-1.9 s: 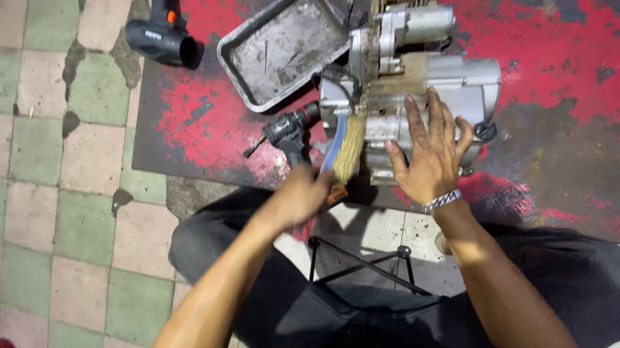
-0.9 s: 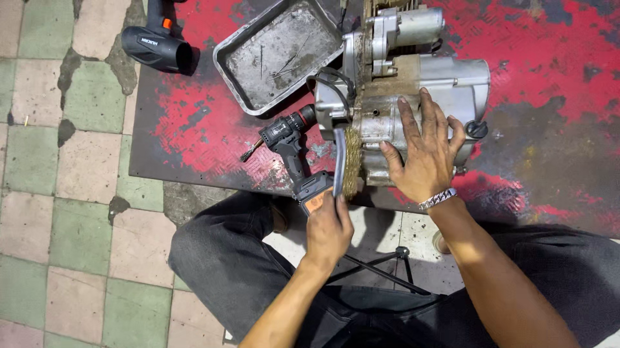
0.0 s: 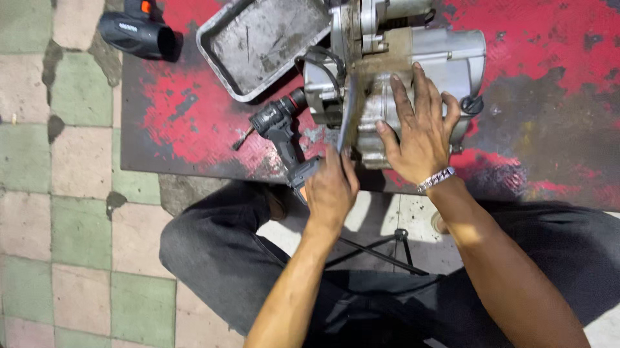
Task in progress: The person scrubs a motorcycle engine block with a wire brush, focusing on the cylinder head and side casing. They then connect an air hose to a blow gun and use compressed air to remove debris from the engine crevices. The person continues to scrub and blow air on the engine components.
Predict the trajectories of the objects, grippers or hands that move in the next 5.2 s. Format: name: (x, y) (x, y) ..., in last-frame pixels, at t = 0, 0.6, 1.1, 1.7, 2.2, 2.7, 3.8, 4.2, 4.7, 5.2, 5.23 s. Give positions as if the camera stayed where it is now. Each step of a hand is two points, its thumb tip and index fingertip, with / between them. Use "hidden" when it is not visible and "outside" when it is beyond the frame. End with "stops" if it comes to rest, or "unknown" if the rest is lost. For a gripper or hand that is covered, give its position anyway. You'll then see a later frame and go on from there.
wire brush with red handle: (347, 135) (331, 164) (304, 145) (339, 155) (339, 140) (281, 131) (342, 154) (353, 147) (349, 154) (359, 145) (359, 143)
left hand: (344, 159)/(337, 157) (320, 175)/(298, 163) (298, 155)/(273, 145) (319, 166)/(295, 148) (323, 151)/(294, 141) (272, 140)/(249, 133) (338, 180)/(341, 188) (348, 175)/(344, 189) (347, 188)/(344, 204) (346, 175)/(342, 185) (346, 176)/(342, 184)
right hand: (380, 126)/(398, 79) (405, 118)/(403, 79) (406, 113)/(405, 75) (399, 113)/(400, 74) (397, 113)/(398, 74) (397, 114)/(400, 75) (400, 109)/(401, 68) (403, 108)/(404, 65) (404, 102)/(405, 58) (410, 100)/(410, 59) (411, 100)/(411, 60)

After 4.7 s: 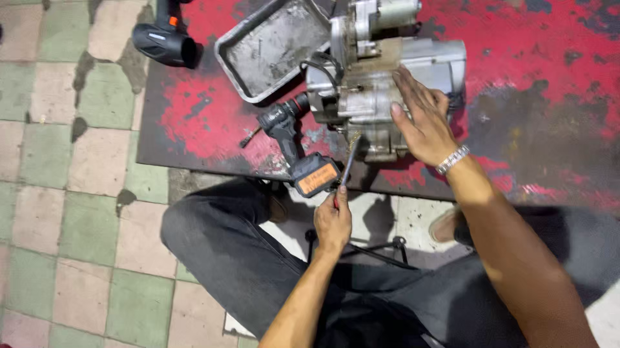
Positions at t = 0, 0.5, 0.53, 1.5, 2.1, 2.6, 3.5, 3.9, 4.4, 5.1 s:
wire brush with red handle: (350, 162) (359, 154) (359, 152) (382, 177) (414, 192) (443, 171) (415, 171) (411, 162) (383, 176) (412, 171)
left hand: (347, 193)/(345, 210) (346, 180)/(343, 192) (346, 181)/(343, 191) (384, 215)/(386, 204) (350, 149)/(342, 140) (338, 132)/(334, 131) (347, 134)/(339, 143) (350, 132)/(342, 142) (346, 134)/(338, 141) (342, 134)/(336, 141)
right hand: (396, 110)/(398, 75) (402, 108)/(402, 76) (402, 109)/(403, 76) (387, 213)/(386, 195) (429, 224)/(444, 222) (470, 187)/(477, 182) (444, 191)/(455, 181) (445, 179)/(456, 177) (397, 189)/(415, 180) (439, 191)/(452, 180)

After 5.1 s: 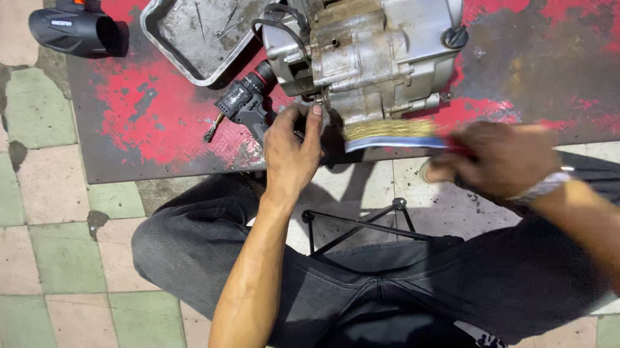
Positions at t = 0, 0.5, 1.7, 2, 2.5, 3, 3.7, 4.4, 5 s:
wire brush with red handle: (407, 138) (425, 139) (367, 148) (378, 150) (387, 144) (377, 124) (428, 158) hidden hidden
left hand: (316, 111)/(310, 120) (316, 112)/(309, 122) (327, 144)/(332, 153) (350, 146)/(354, 152) (357, 149)/(361, 157) (354, 119)/(357, 129) (430, 137)/(417, 154) (343, 190)/(339, 189) outside
right hand: (443, 157)/(456, 141) (445, 172)/(460, 152) (381, 173)/(402, 153) (405, 175)/(421, 158) (416, 169)/(422, 152) (400, 158)/(417, 145) (437, 191)/(432, 193) (380, 193)/(417, 170) outside

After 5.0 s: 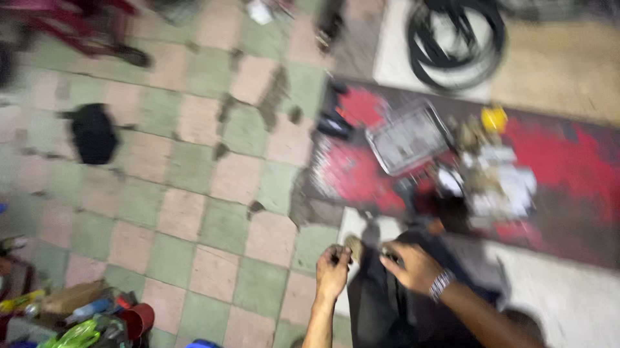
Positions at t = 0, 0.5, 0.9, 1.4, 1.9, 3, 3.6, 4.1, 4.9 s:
small round black pad: (390, 257) (274, 176) (150, 43) outside outside hidden hidden hidden hidden
left hand: (349, 250)/(349, 255) (261, 179)/(263, 183) (198, 64)/(198, 70) outside outside (279, 67)/(278, 66) outside outside outside
right hand: (385, 261)/(383, 247) (282, 187)/(280, 176) (194, 73)/(190, 60) outside outside outside (276, 14)/(280, 20) (280, 9)/(281, 20) outside

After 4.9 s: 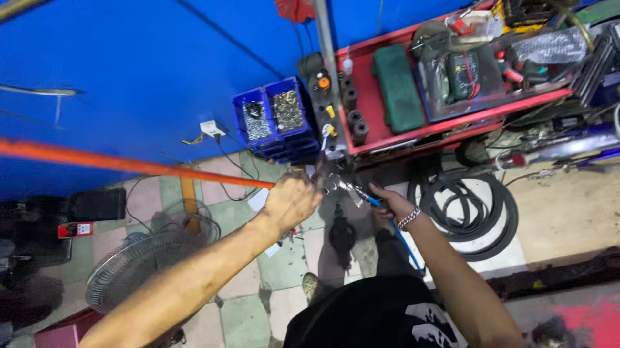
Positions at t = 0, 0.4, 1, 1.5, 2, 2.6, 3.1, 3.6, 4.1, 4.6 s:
orange air hose: (145, 167) (156, 202) (152, 229) (182, 296) (187, 261) (306, 253) outside outside outside outside
blow gun with long blue tube: (376, 203) (404, 172) (445, 138) (445, 138) (445, 138) (445, 138) (445, 138) hidden hidden hidden
silver blow gun with metal nozzle: hidden hidden outside outside (350, 187) (365, 324) outside outside outside outside
small round black pad: hidden (418, 158) (404, 139) (391, 122) (391, 122) (391, 122) hidden hidden hidden hidden
left hand: (313, 198)/(315, 182) (327, 197)/(318, 182) (340, 200)/(329, 186) (348, 256)/(339, 248) (375, 273)/(368, 264) outside outside outside outside outside
right hand: (373, 189)/(377, 205) (412, 160)/(404, 171) (380, 93)/(398, 87) outside (341, 205)/(335, 203) (362, 330)/(359, 329) outside outside outside outside

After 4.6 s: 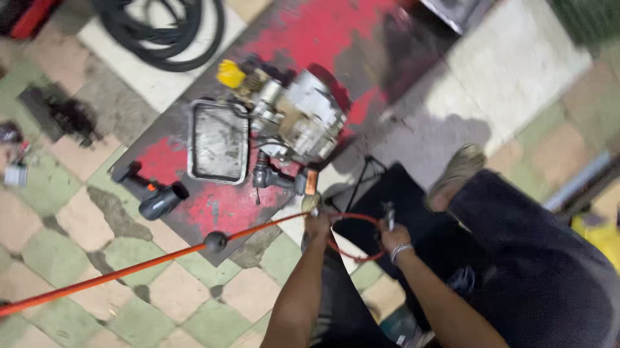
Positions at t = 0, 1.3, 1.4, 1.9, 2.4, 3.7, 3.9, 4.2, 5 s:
orange air hose: (199, 247) (295, 202) (304, 201) (308, 230) (265, 240) (327, 264) (329, 262) (320, 257) (321, 261)
silver blow gun with metal nozzle: (389, 217) (425, 184) (416, 197) (358, 219) (388, 223) (418, 130) (422, 132) (413, 137) (378, 157)
left hand: (323, 213)/(318, 216) (441, 253)/(432, 245) (421, 267)/(413, 259) (349, 317)/(340, 313) (312, 260)/(310, 261) (428, 195)/(417, 187) (427, 195)/(416, 187) (424, 187)/(414, 179) (387, 187)/(392, 181)
right hand: (380, 227)/(378, 239) (423, 191)/(435, 188) (411, 201)/(422, 200) (363, 229)/(366, 228) (394, 230)/(396, 218) (435, 136)/(426, 143) (437, 139)/(427, 146) (424, 147)/(416, 152) (386, 179)/(384, 174)

